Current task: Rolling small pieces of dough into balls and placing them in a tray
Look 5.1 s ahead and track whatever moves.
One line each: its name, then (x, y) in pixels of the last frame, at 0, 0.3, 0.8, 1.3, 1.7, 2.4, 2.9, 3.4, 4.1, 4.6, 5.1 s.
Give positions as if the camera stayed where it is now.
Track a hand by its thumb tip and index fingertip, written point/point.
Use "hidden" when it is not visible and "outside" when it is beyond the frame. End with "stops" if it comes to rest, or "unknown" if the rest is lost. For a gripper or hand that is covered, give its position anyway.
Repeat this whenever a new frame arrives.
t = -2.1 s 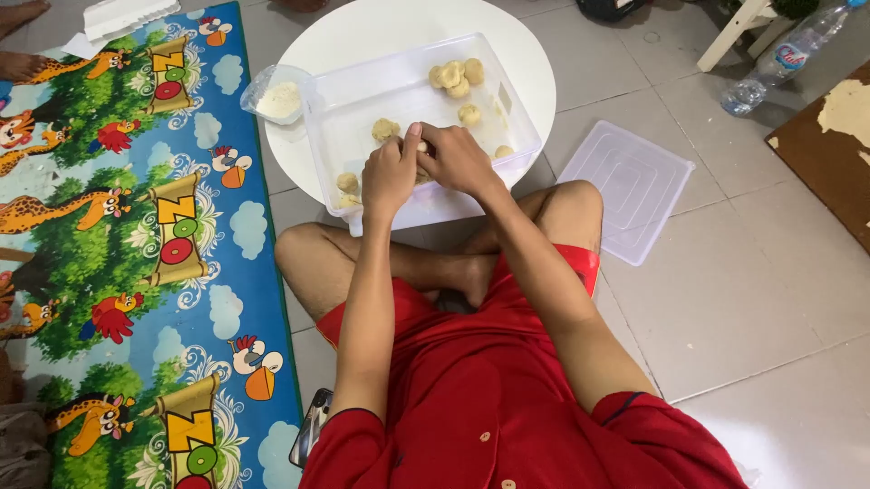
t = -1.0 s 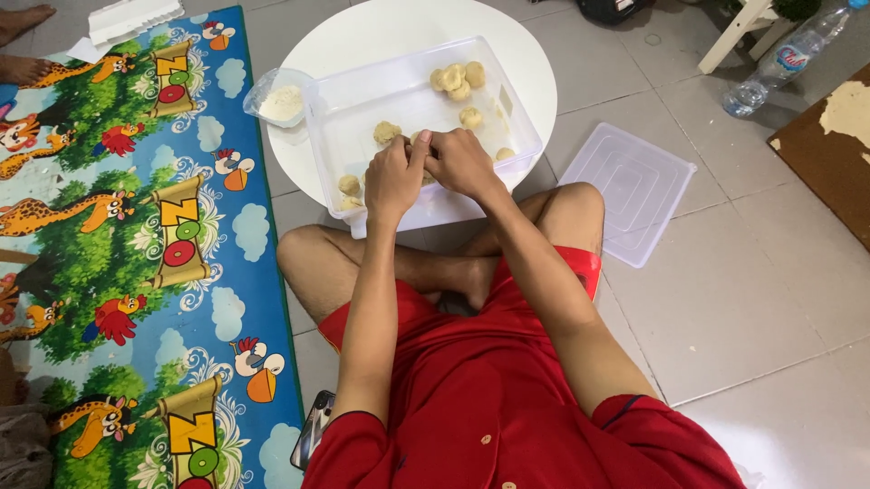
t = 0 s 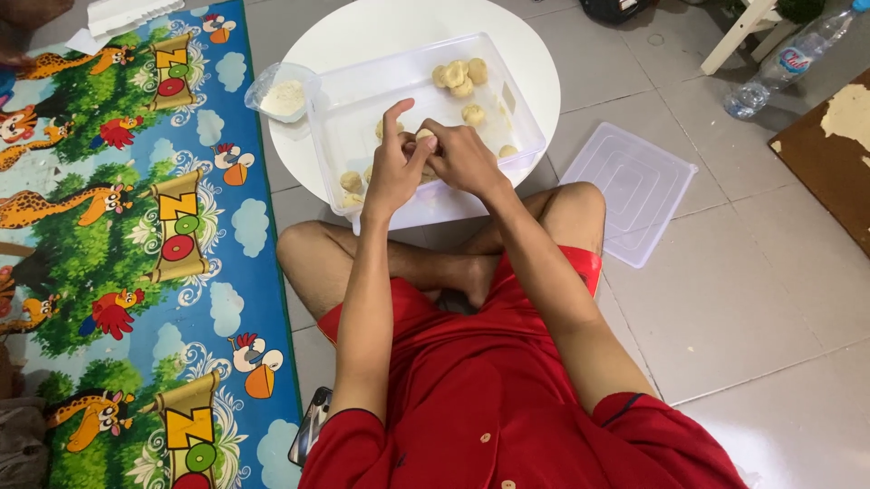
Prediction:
small pale yellow dough piece: (424, 137) (437, 123) (443, 118) (450, 114) (455, 110) (452, 109) (449, 109) (437, 118) (422, 130) (414, 137) hidden
left hand: (430, 137)/(410, 103) (422, 127)/(403, 103) (415, 127)/(407, 112) (416, 128)/(408, 113) (418, 130)/(407, 113) (422, 132)/(408, 115) (423, 133)/(412, 117) (426, 137)/(418, 128) (425, 155)/(415, 118) (419, 140)/(414, 123) (408, 127)/(418, 175)
right hand: (428, 153)/(420, 135) (428, 132)/(420, 113) (460, 66)/(464, 112) (469, 64)/(474, 114) (468, 64)/(450, 123) (467, 69)/(469, 122) (457, 69)/(439, 110) (450, 71)/(441, 128) (414, 133)/(407, 106) (419, 114)/(406, 105) (430, 103)/(406, 117)

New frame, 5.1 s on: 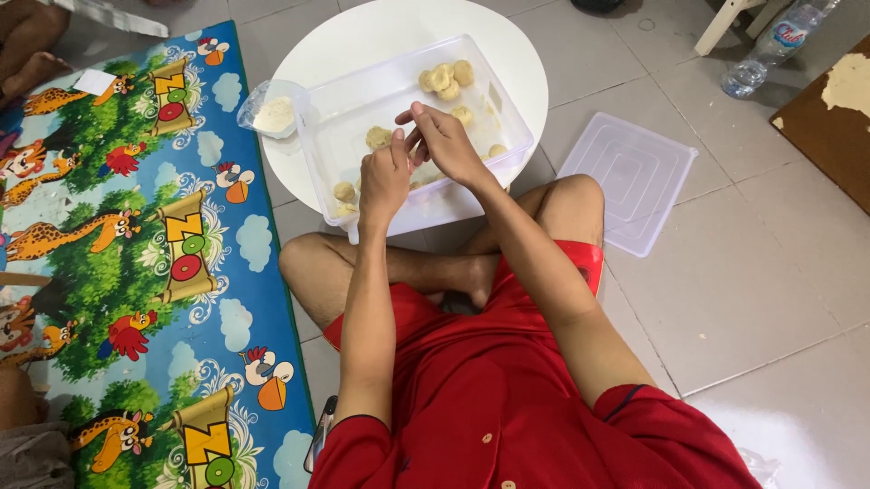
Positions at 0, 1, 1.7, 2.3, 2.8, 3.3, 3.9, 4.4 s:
left hand: (398, 132)/(411, 178) (387, 127)/(397, 156) (386, 132)/(397, 133) (392, 132)/(400, 144) (388, 130)/(397, 152) (401, 131)/(405, 158) (399, 134)/(393, 128) (407, 132)/(397, 132)
right hand: (418, 107)/(397, 122) (419, 107)/(403, 131) (416, 130)/(403, 133) (409, 124)/(403, 139) (410, 127)/(404, 140) (411, 133)/(405, 144) stops

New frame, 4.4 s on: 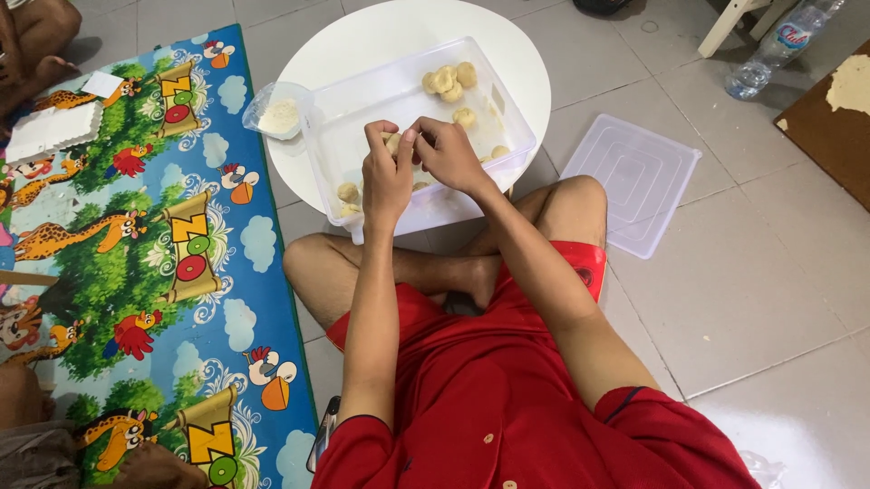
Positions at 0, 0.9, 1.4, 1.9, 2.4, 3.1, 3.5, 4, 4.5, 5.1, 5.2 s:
small pale yellow dough piece: (393, 143) hidden hidden (396, 138) (395, 144) (396, 147) (402, 148) (409, 150) (404, 156) (401, 152) (404, 145)
left hand: (408, 132)/(398, 132) (389, 131)/(395, 146) (396, 131)/(380, 105) (403, 132)/(394, 136) (403, 141)/(402, 165) (409, 148)/(390, 148) (413, 151)/(407, 167) (418, 158)/(409, 181) (412, 159)/(404, 183) (411, 153)/(408, 172) (418, 149)/(406, 163)
right hand: (416, 139)/(408, 148) (409, 149)/(405, 148) (399, 166)/(394, 156) (403, 153)/(397, 133) (409, 154)/(391, 137) (411, 161)/(389, 130) (418, 156)/(405, 151) (425, 157)/(413, 151) (415, 168)/(402, 154) (418, 163)/(400, 144) (420, 158)/(405, 139)

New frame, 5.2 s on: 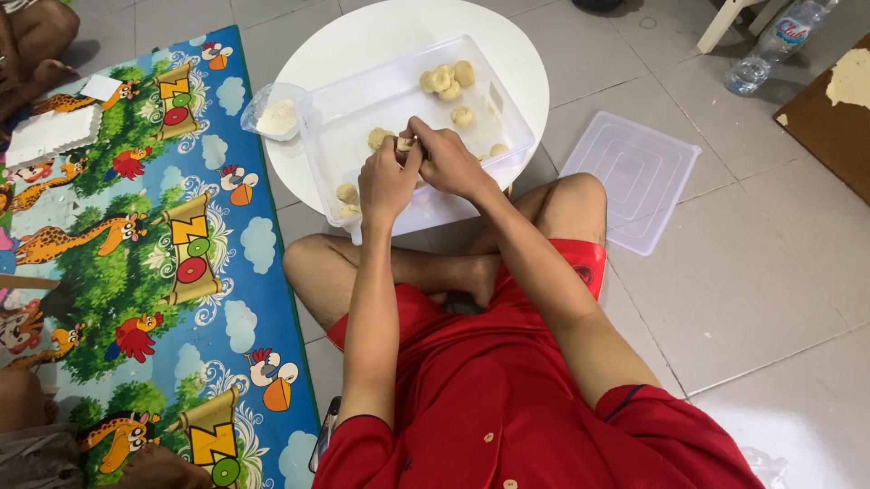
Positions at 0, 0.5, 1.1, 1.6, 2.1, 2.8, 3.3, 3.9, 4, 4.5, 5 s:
small pale yellow dough piece: (404, 144) (398, 144) (398, 145) (401, 146) (411, 149) (404, 145) (420, 134) (440, 121) (443, 118) hidden hidden
left hand: (418, 147)/(406, 162) (407, 146)/(407, 166) (408, 145)/(406, 165) (413, 149)/(406, 168) (420, 152)/(408, 170) (415, 146)/(402, 164) (407, 134)/(395, 126) (401, 134)/(396, 129) (401, 135)/(396, 130) (410, 138)/(397, 132) (416, 140)/(403, 137)
right hand: (420, 157)/(405, 137) (416, 160)/(401, 137) (412, 159)/(408, 147) (415, 163)/(408, 145) (415, 159)/(413, 143) (418, 158)/(406, 142) (447, 87)/(445, 140) (445, 80)/(454, 125) (447, 96)/(430, 116) (458, 79)/(463, 126) (454, 80)/(457, 130)

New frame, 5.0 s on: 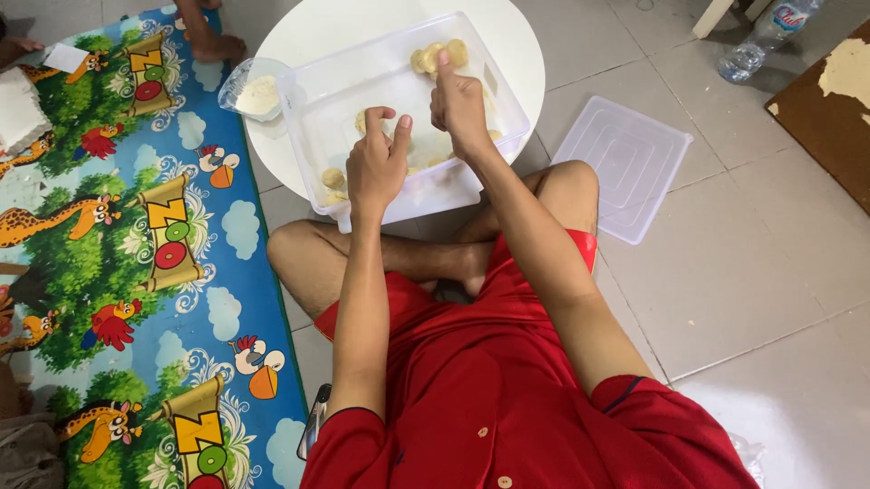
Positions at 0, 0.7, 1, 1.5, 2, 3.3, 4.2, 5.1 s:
left hand: (405, 121)/(390, 118) (415, 125)/(401, 137) (413, 126)/(401, 135) (413, 125)/(400, 134) (412, 126)/(401, 135) (413, 127)/(401, 136) (394, 129)/(400, 142) (390, 114)/(397, 149)
right hand: (445, 56)/(448, 110) (432, 66)/(444, 113) (424, 82)/(421, 115) (423, 72)/(430, 128) (424, 69)/(430, 121) (424, 78)/(442, 122) (407, 149)/(389, 129) (394, 151)/(413, 155)

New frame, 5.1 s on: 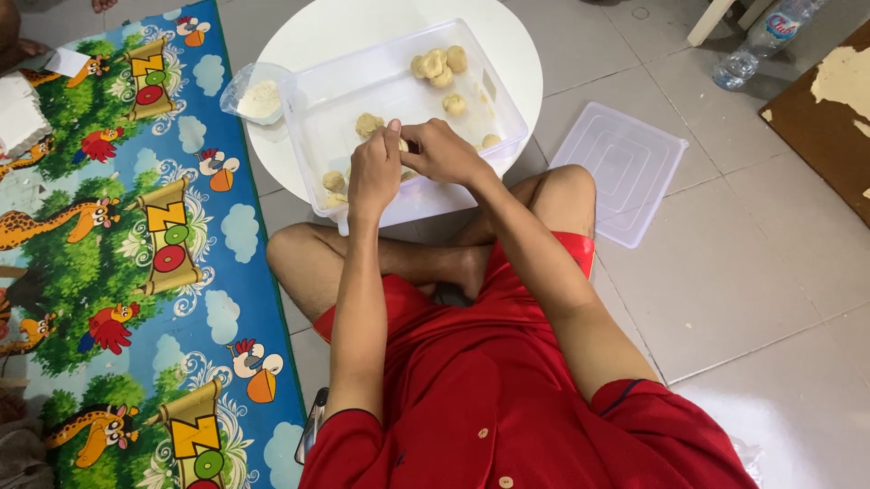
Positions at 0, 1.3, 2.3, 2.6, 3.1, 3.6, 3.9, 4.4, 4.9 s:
left hand: (392, 120)/(398, 154) (410, 133)/(397, 163) (402, 129)/(401, 158) (415, 128)/(401, 134) (401, 126)/(404, 145) (406, 136)/(397, 163) (410, 139)/(399, 159) (402, 125)/(396, 158) (411, 126)/(406, 124)
right hand: (395, 157)/(414, 161) (402, 151)/(419, 150) (402, 149)/(425, 155) (408, 141)/(424, 150) (403, 149)/(422, 159) (397, 170)/(411, 150) (403, 159)/(419, 155) (404, 153)/(415, 149) (412, 137)/(427, 155)

